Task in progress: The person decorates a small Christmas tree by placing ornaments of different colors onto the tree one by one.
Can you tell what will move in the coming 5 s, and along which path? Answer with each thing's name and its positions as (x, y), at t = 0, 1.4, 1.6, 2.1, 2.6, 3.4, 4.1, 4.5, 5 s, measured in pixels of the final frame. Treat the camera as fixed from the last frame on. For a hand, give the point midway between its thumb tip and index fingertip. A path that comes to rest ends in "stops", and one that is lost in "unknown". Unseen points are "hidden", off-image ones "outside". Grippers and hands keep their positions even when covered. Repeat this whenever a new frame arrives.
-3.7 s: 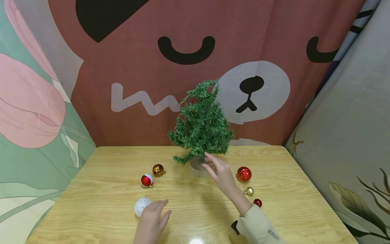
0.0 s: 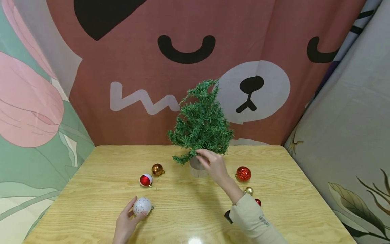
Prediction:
white speckled ball ornament: (143, 207) (142, 205) (142, 203) (145, 197) (149, 191) (154, 184) (158, 175) (161, 173) (165, 171)
left hand: (142, 206) (140, 205) (141, 203) (144, 197) (149, 191) (153, 184) (156, 176) (160, 174) (164, 172)

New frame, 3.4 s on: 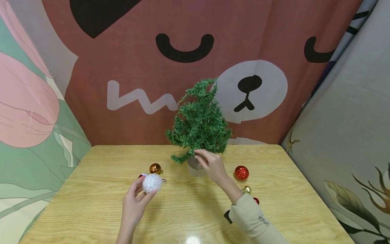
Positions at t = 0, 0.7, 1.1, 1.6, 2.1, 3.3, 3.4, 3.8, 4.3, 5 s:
white speckled ball ornament: (152, 184) (157, 175) (159, 173) (164, 170) (167, 169) (175, 163) (176, 163) (178, 162) (180, 163) (180, 165)
left hand: (152, 184) (155, 176) (158, 174) (162, 172) (166, 169) (173, 164) (173, 163) (176, 163) stops

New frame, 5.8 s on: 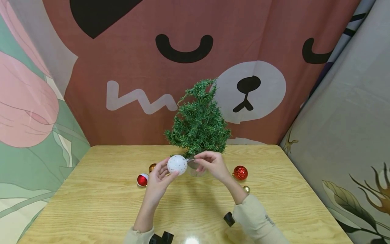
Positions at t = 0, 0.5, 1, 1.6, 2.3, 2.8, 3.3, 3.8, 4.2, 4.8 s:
white speckled ball ornament: (177, 165) (177, 164) (176, 165) (177, 165) (177, 161) (176, 159) (177, 159) (177, 156) (177, 159) (178, 162)
left hand: (175, 165) (175, 165) (174, 166) (175, 165) (176, 162) (175, 158) (177, 158) (177, 156) (178, 158) (178, 162)
right hand: (197, 160) (196, 162) (196, 162) (197, 157) (196, 151) (196, 152) stops

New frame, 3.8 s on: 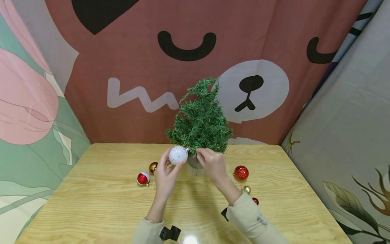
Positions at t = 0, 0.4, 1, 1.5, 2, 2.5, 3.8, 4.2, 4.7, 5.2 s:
white speckled ball ornament: (178, 155) (178, 159) (179, 161) (183, 167) (189, 170) (191, 170) (193, 169) (192, 170) (194, 169) (195, 168)
left hand: (178, 155) (179, 158) (179, 162) (185, 166) (189, 172) (191, 170) (192, 171) (191, 171) (189, 174) (185, 178)

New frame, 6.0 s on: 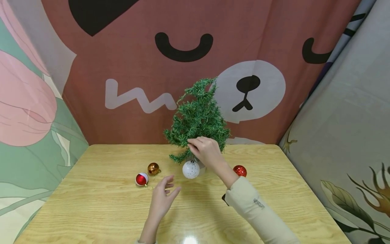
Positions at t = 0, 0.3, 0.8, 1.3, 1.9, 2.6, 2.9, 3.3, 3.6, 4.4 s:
left hand: (178, 182) (177, 183) (171, 184) (164, 181) (159, 178) (149, 177) (148, 178) (144, 179) (140, 179) (139, 180)

